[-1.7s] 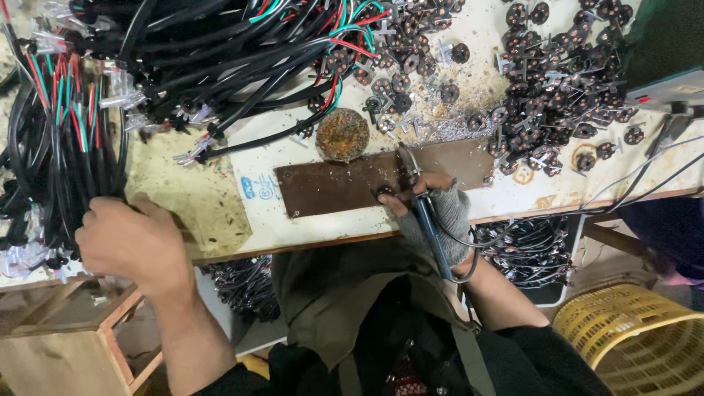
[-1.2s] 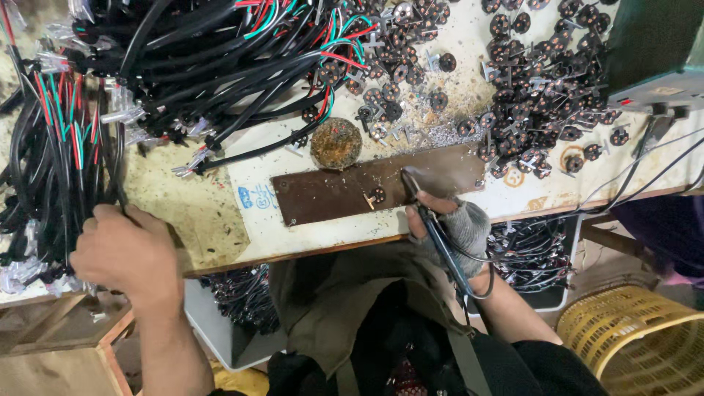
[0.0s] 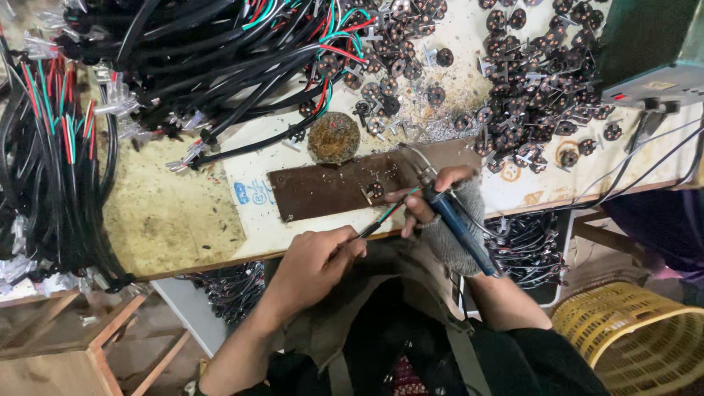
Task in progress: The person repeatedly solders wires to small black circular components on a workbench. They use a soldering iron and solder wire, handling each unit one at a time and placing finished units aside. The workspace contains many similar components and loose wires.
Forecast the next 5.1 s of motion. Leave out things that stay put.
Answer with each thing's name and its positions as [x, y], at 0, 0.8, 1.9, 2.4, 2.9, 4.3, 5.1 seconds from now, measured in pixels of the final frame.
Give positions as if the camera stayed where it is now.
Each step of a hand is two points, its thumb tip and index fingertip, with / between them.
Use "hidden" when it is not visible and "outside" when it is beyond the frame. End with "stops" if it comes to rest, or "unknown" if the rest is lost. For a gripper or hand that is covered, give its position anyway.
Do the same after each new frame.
blue-handled soldering iron: [447, 211] [434, 213] [402, 217] [438, 231] [430, 241] [428, 249] [431, 239]
black cable with red and green wires: [363, 234] [342, 217] [307, 174] [348, 208] stops
left hand: [368, 239]/[365, 246] [365, 205]/[356, 202] [328, 167]/[317, 163] [371, 202]/[365, 198] [368, 202]/[361, 199] [370, 201]/[361, 200] [374, 202]/[363, 202]
right hand: [409, 199]/[439, 181] [392, 202]/[426, 183] [373, 205]/[396, 187] [414, 213]/[427, 200] [409, 223]/[415, 218] [404, 228]/[403, 222] [411, 225]/[426, 214]

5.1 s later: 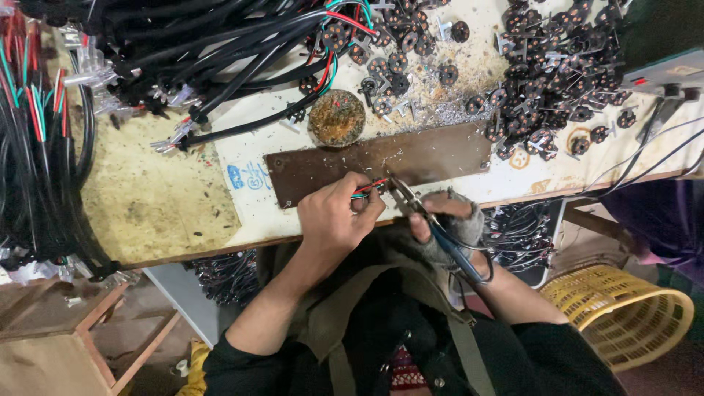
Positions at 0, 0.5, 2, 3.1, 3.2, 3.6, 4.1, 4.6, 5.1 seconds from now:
blue-handled soldering iron: [438, 231] [414, 212] [444, 198] [412, 215] [413, 215] [416, 214] [430, 241] [433, 239] [425, 241]
black cable with red and green wires: [355, 196] [354, 197] [314, 188] [346, 208] [347, 209] [351, 194] [354, 195] stops
small black circular component: [381, 186] [378, 187] [350, 182] [376, 185] [376, 187] [378, 187] [374, 185] stops
left hand: [380, 191]/[369, 190] [372, 191]/[365, 187] [334, 163]/[331, 162] [376, 193]/[380, 198] [378, 199]/[376, 201] [373, 187]/[364, 189] stops
right hand: [417, 215]/[434, 204] [386, 194]/[410, 185] [391, 191]/[433, 170] [383, 196]/[410, 191] [386, 207]/[404, 195] [390, 189]/[409, 185] [405, 222]/[415, 212] [412, 209]/[411, 219] [401, 233]/[408, 225]

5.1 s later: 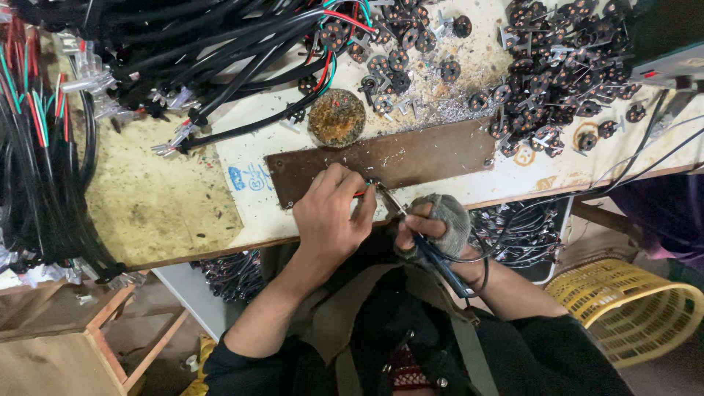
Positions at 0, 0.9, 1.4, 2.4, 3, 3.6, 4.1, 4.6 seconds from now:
blue-handled soldering iron: [425, 244] [425, 248] [431, 246] [499, 124] [441, 208] [441, 193] [502, 144] [428, 204]
small black circular component: hidden hidden hidden [477, 105] [419, 180] [440, 159] [459, 140] [388, 187]
right hand: [401, 236]/[408, 228] [405, 227]/[413, 228] [413, 228]/[421, 224] [485, 98]/[508, 89] [440, 186]/[439, 187] [441, 174]/[435, 154] [454, 145]/[499, 111] [385, 188]/[422, 171]

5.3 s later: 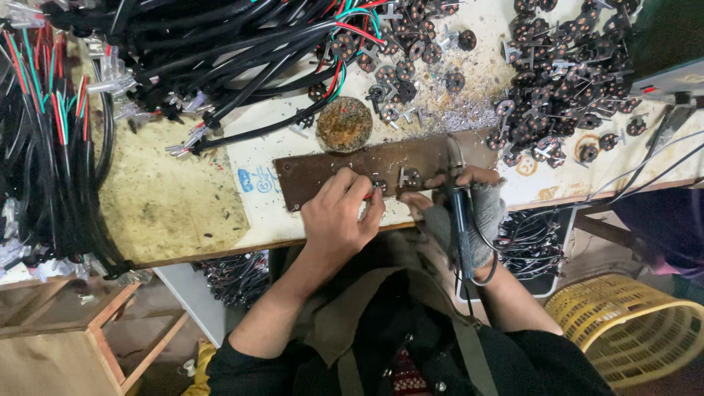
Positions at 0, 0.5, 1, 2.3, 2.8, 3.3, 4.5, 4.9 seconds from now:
blue-handled soldering iron: [459, 209] [476, 200] [529, 89] [451, 188] [439, 192] [440, 199] [474, 196] [456, 200]
black cable with red and green wires: [366, 198] [367, 198] [367, 196] [366, 198] [364, 197] [364, 197] [347, 195] [282, 168]
small black circular component: [380, 186] [380, 187] [378, 186] [377, 188] [375, 187] [376, 187] [377, 184] [312, 143]
small black circular component: [410, 178] [441, 161] hidden hidden hidden hidden hidden hidden
small black circular component: hidden hidden hidden hidden hidden hidden [423, 168] [405, 170]
left hand: [378, 192]/[366, 195] [380, 191]/[368, 196] [378, 187]/[366, 195] [377, 190]/[365, 196] [375, 189]/[364, 195] [376, 189]/[366, 195] [375, 189]/[343, 179] [324, 157]/[250, 112]
right hand: [425, 197]/[462, 178] [436, 178]/[475, 156] [571, 18]/[547, 27] [461, 146]/[442, 157] [440, 172]/[430, 146] [443, 170]/[429, 150] [446, 175]/[476, 160] [413, 191]/[455, 167]

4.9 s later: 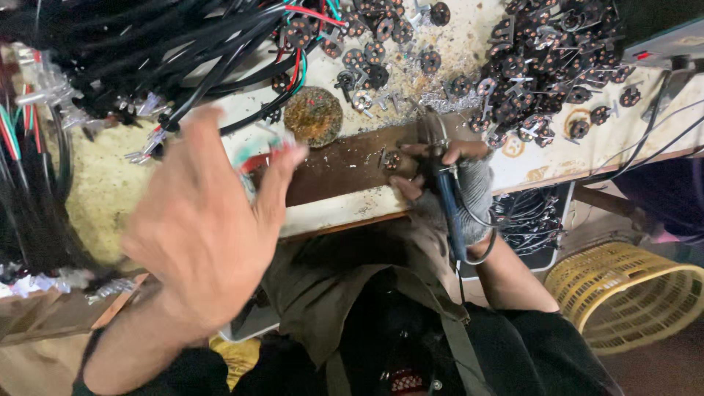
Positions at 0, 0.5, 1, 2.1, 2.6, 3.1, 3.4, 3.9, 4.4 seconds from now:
blue-handled soldering iron: [447, 189] [430, 195] [448, 182] [442, 188] [446, 193] [441, 193] [407, 201] [446, 224] [424, 240]
black cable with red and green wires: [244, 176] [169, 41] stops
black cable with red and green wires: hidden [22, 180] outside [351, 217] [340, 212] [298, 183] [293, 175] [344, 195] [345, 193]
small black circular component: [392, 161] [383, 167] [377, 169] [377, 169] [377, 169] [377, 169] [378, 174] [373, 181] [373, 181]
left hand: [295, 158]/[211, 114] [71, 204]/[9, 209] [45, 207]/[43, 205] [382, 204]/[378, 199] [374, 196]/[370, 190] [328, 164]/[320, 165] [323, 157]/[311, 165] [372, 187]/[364, 185] [370, 189]/[364, 184]
right hand: [402, 182]/[444, 155] [390, 182]/[425, 161] [418, 178]/[431, 151] [399, 183]/[437, 159] [397, 184]/[437, 162] [395, 182]/[432, 165] [374, 187]/[399, 171] [417, 208]/[432, 191] [407, 217]/[414, 211]

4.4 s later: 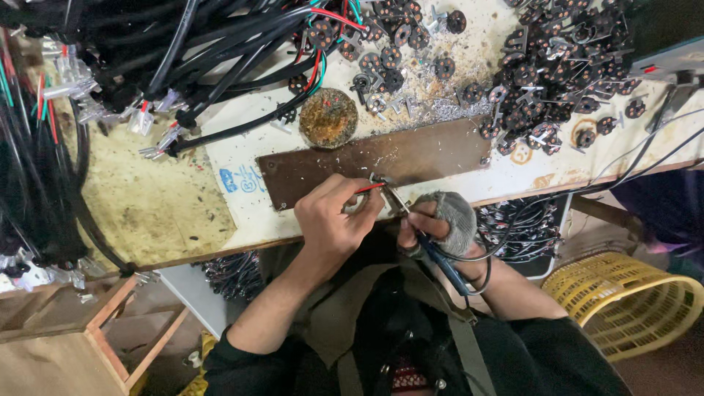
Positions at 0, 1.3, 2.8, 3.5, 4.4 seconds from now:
blue-handled soldering iron: [429, 244] [430, 249] [417, 208] [433, 198] [434, 203]
black cable with red and green wires: [352, 196] [351, 200] [357, 200] [356, 199] [311, 172]
small black circular component: [381, 181] [381, 181] [376, 185] [383, 171] [343, 164]
left hand: [377, 192]/[371, 187] [378, 191]/[368, 188] [371, 194]/[368, 190] [372, 193]/[368, 178] [337, 155]/[325, 172]
right hand: [412, 221]/[420, 214] [417, 219]/[420, 218] [374, 196]/[411, 178] [391, 177]/[428, 169] [390, 188]/[427, 173]

